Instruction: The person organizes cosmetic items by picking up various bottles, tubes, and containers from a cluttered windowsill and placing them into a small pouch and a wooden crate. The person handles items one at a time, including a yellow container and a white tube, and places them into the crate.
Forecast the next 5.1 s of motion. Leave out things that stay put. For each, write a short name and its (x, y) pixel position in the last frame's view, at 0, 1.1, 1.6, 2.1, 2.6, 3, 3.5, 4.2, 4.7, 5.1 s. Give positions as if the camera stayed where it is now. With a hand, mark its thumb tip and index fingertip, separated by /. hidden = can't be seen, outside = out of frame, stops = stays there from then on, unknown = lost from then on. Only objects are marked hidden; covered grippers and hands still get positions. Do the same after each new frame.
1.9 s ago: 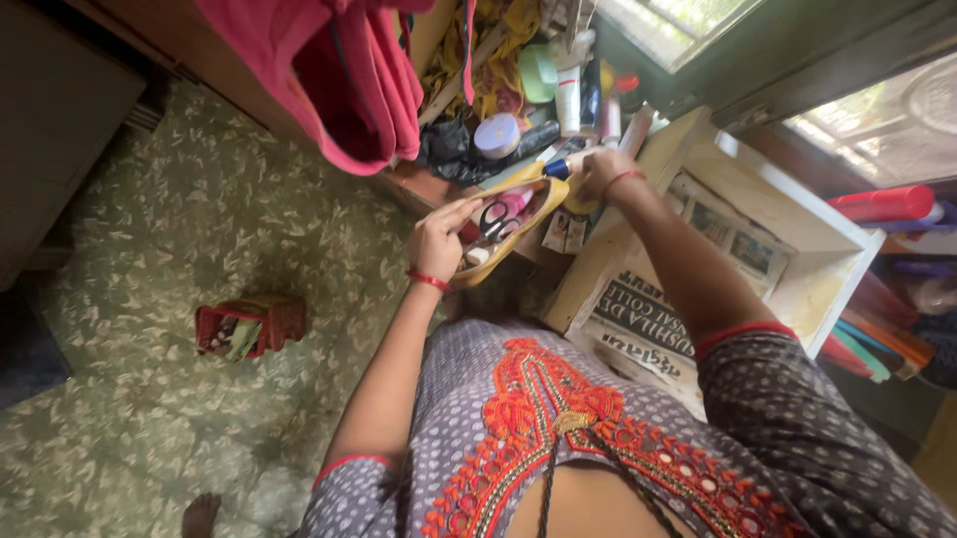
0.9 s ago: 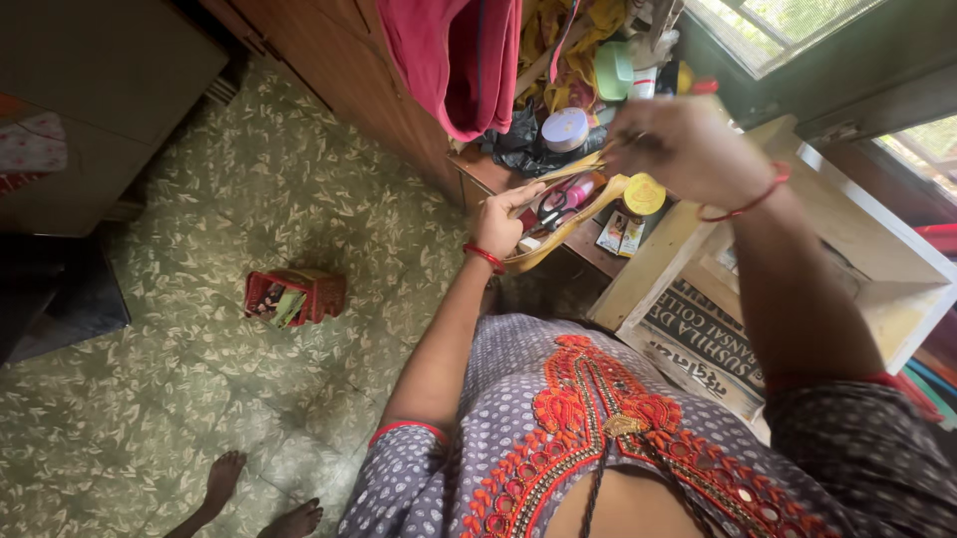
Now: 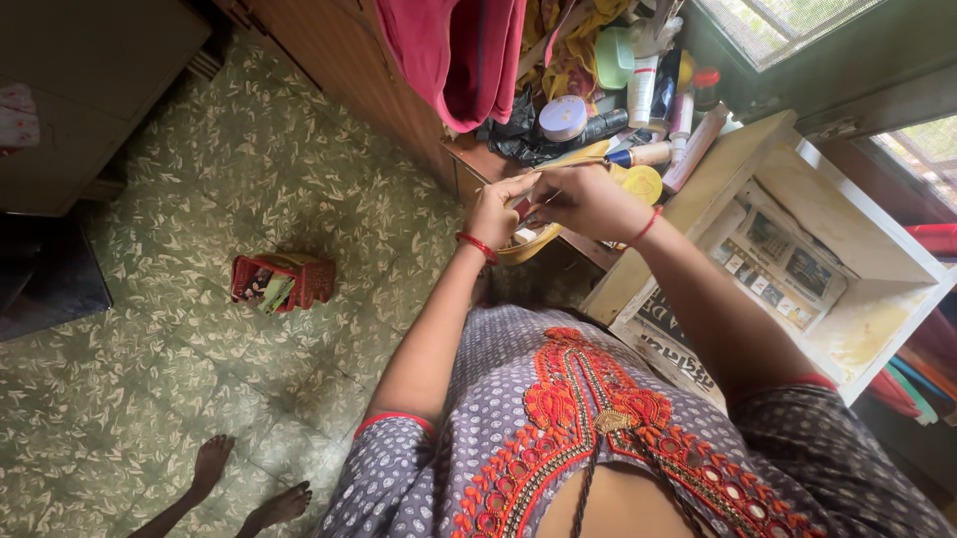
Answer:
yellow-trimmed clear zip pouch: (534, 224) (551, 199) (548, 198) (547, 199) (554, 198) (547, 204) (549, 204) (553, 200) (554, 197) (560, 196)
small dark cosmetic stick: hidden hidden (614, 152) (610, 144) (643, 113) hidden hidden hidden hidden hidden
left hand: (519, 209)/(540, 174) (495, 210)/(525, 172) (494, 212)/(524, 174) (496, 211)/(525, 173) (499, 214)/(529, 176) (504, 213)/(531, 176) (501, 214)/(530, 176) (501, 213)/(531, 175) (506, 212)/(536, 174) (509, 212)/(541, 174)
right hand: (538, 216)/(539, 203) (625, 159)/(621, 149) (635, 145)/(629, 131) (622, 155)/(626, 142) (641, 117)/(644, 114) (589, 174)/(576, 168) (584, 183)/(575, 171) (689, 121)/(685, 118) (654, 157)/(648, 146) (698, 121)/(699, 112)

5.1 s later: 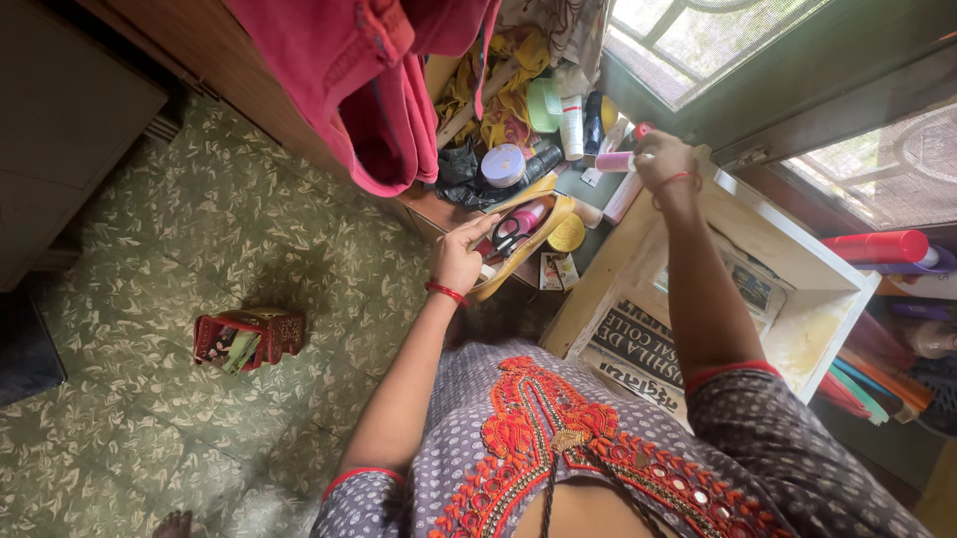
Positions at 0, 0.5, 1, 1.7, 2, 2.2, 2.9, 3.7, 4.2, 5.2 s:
pink bottle with clear cap: (618, 161) (617, 151) (679, 126) (506, 238) (506, 232) (512, 229) (516, 225) (509, 228) stops
beige foundation bottle with blue cap: (583, 211) (583, 211) (583, 211) (583, 211) (583, 211) (583, 211) (578, 191) stops
right hand: (638, 157)/(638, 149) (658, 153)/(651, 144) (691, 136)/(682, 128) (523, 242)/(516, 225) (535, 223)/(527, 210) (596, 177)/(594, 168) (572, 204)/(548, 177) (583, 202)/(578, 190) (584, 199)/(589, 185) (585, 189)/(586, 180)

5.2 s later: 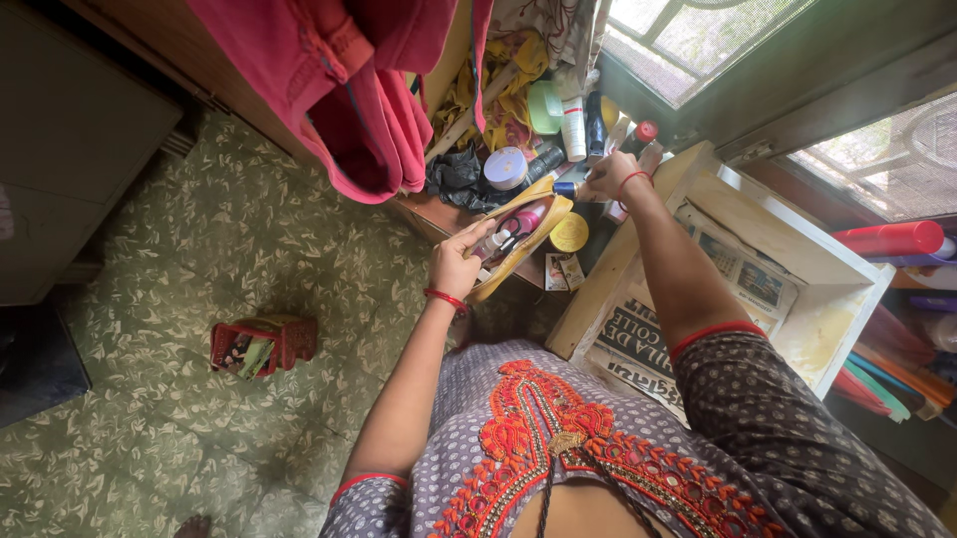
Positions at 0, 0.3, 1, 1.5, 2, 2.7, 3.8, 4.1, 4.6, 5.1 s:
yellow-trimmed clear zip pouch: (514, 235) (514, 235) (512, 233) (512, 231) (513, 224) (515, 234) (519, 248) (514, 247) (535, 244) (551, 248)
dark bottle with red cap: (640, 139) (640, 139) (640, 139) (640, 139) (640, 139) (637, 126) (554, 227) (556, 228) (558, 229) hidden
wide white tube: (573, 129) (573, 129) (563, 142) (584, 162) stops
left hand: (470, 257)/(489, 219) (468, 255)/(489, 218) (468, 254)/(485, 218) (466, 253)/(484, 216) (464, 250)/(482, 213) (469, 251)/(487, 214) (480, 252)/(498, 221) (484, 250)/(500, 223) (489, 255)/(509, 220) (510, 256)/(537, 228)
right hand: (588, 189)/(589, 179) (610, 160)/(606, 160) (581, 177)/(564, 164) (582, 121)/(574, 114) (569, 138)/(577, 124) (622, 127)/(624, 111) (544, 240)/(564, 220) (537, 228)/(549, 208) (684, 182)/(678, 178) (580, 256)/(573, 244)

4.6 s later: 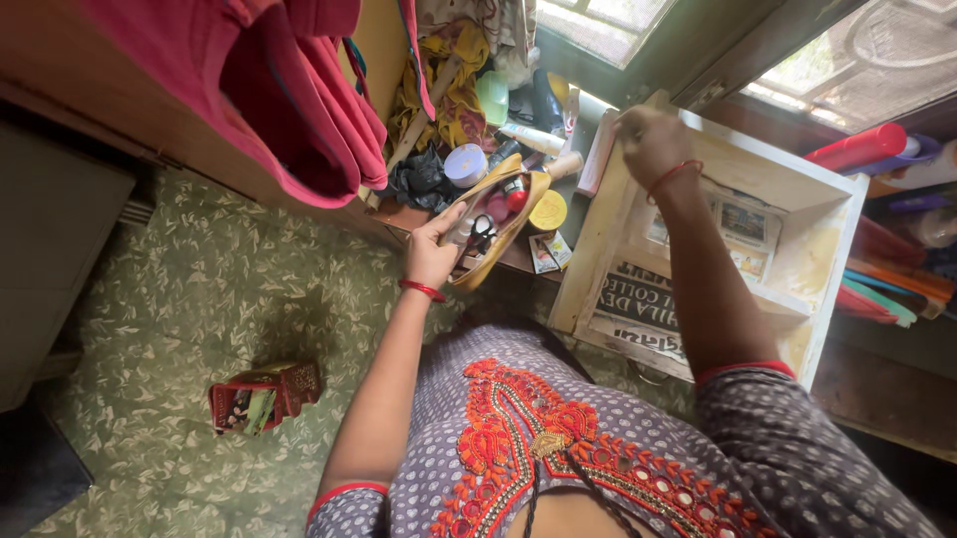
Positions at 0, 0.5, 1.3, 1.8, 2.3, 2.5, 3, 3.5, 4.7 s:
yellow-trimmed clear zip pouch: (493, 221) (510, 222) (572, 198) (520, 275) (451, 298) (466, 299) (494, 283) (590, 259) (712, 324)
dark bottle with red cap: (511, 202) hidden hidden (557, 265) (490, 302) (502, 301) (537, 295) (638, 275) hidden
small printed packets: (549, 253) (549, 253) hidden hidden hidden hidden (595, 190) (809, 283) hidden
left hand: (451, 242)/(462, 203) (473, 238)/(491, 206) (518, 231)/(523, 194) (476, 312)/(511, 276) (421, 312)/(434, 288) (432, 318)/(440, 287) (457, 302)/(470, 276) (547, 278)/(579, 251) (652, 279)/(677, 277)
right hand: (620, 129)/(614, 127) (539, 224)/(529, 214) (645, 207)/(655, 199) (604, 192)/(591, 189) (511, 248)/(514, 231) (509, 255)/(506, 242) (591, 199)/(592, 190) (812, 285)/(863, 256) (805, 217)/(759, 219)

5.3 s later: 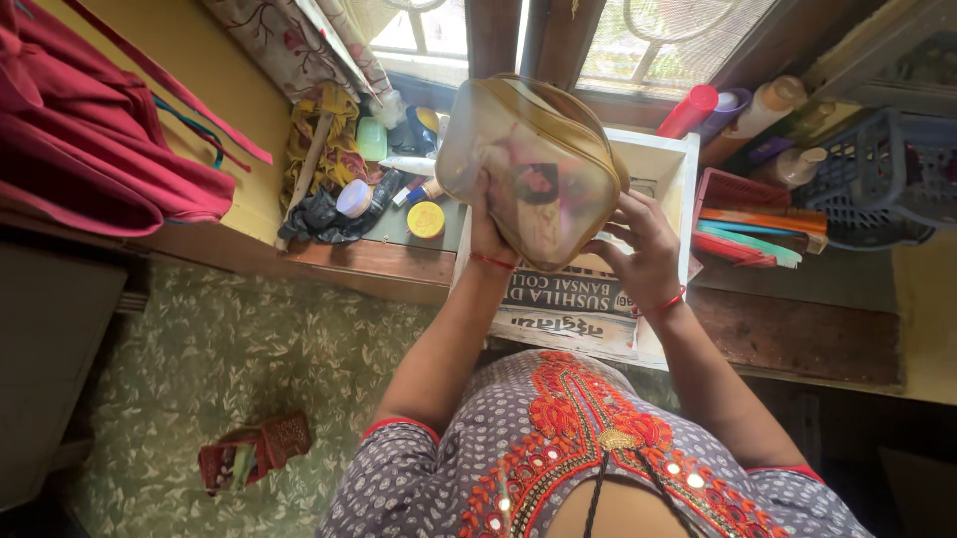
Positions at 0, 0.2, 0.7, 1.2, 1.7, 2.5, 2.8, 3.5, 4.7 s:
yellow-trimmed clear zip pouch: (531, 172) (530, 164) (509, 201) (587, 274) (625, 208) (616, 201) (615, 213) (600, 213) (611, 205)
long pink and white carton: (474, 153) (474, 153) (474, 153) (474, 153) (474, 153) (474, 153) (474, 153) (474, 153) (482, 187)
left hand: (477, 174)/(511, 153) (484, 178)/(512, 153) (489, 242)/(491, 212) (561, 304)/(569, 265) (609, 250)/(601, 219) (566, 217)/(571, 177) (571, 231)/(578, 184) (574, 241)/(581, 186) (426, 256)/(414, 238)
right hand: (586, 244)/(606, 192) (590, 228)/(601, 200) (623, 211)/(614, 206) (630, 175)/(630, 171) (679, 244)/(665, 192) (619, 232)/(616, 218) (647, 240)/(634, 211) (628, 239)/(622, 188) (475, 155)/(470, 145)

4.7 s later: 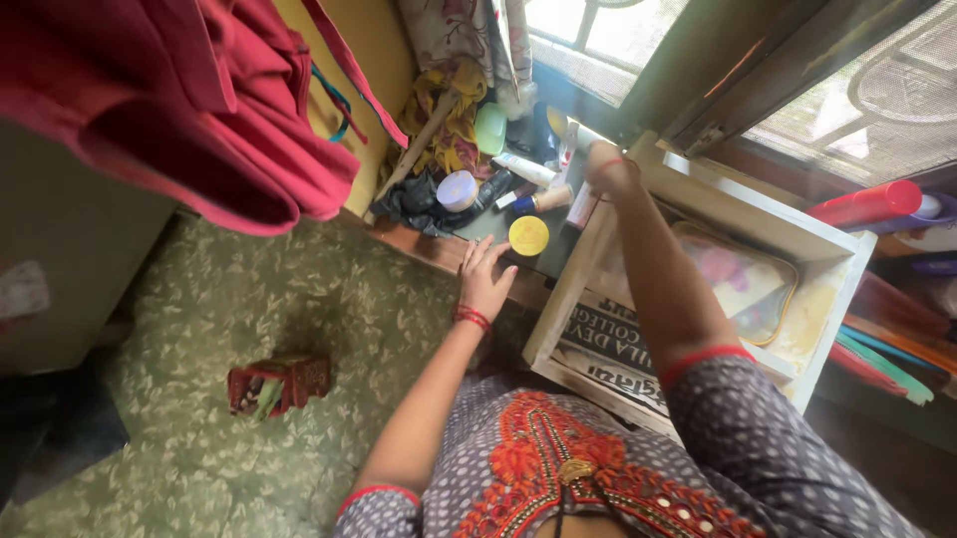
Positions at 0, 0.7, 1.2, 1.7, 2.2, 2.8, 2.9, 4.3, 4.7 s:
long pink and white carton: (585, 202) (480, 228) (464, 251) (464, 261) (515, 261) (622, 287) (641, 306) (716, 348) (729, 367)
slim white tube with red label: (567, 152) (567, 152) (568, 146) (569, 138) (599, 188) (692, 256) (705, 260) (875, 342) (848, 373)
left hand: (513, 269)/(506, 246) (492, 225)/(483, 201) (481, 248)/(471, 234) (480, 254)/(477, 241) (529, 254)/(529, 236) (642, 317)/(592, 238) (661, 330)/(639, 265) (742, 360)/(732, 315) (749, 376)/(766, 330)
right hand: (588, 164)/(585, 151) (493, 203)/(479, 157) (579, 150)/(593, 148) (574, 110)/(582, 108) (605, 152)/(587, 147) (654, 257)/(658, 248) (664, 264)/(670, 258) outside/(898, 316) outside

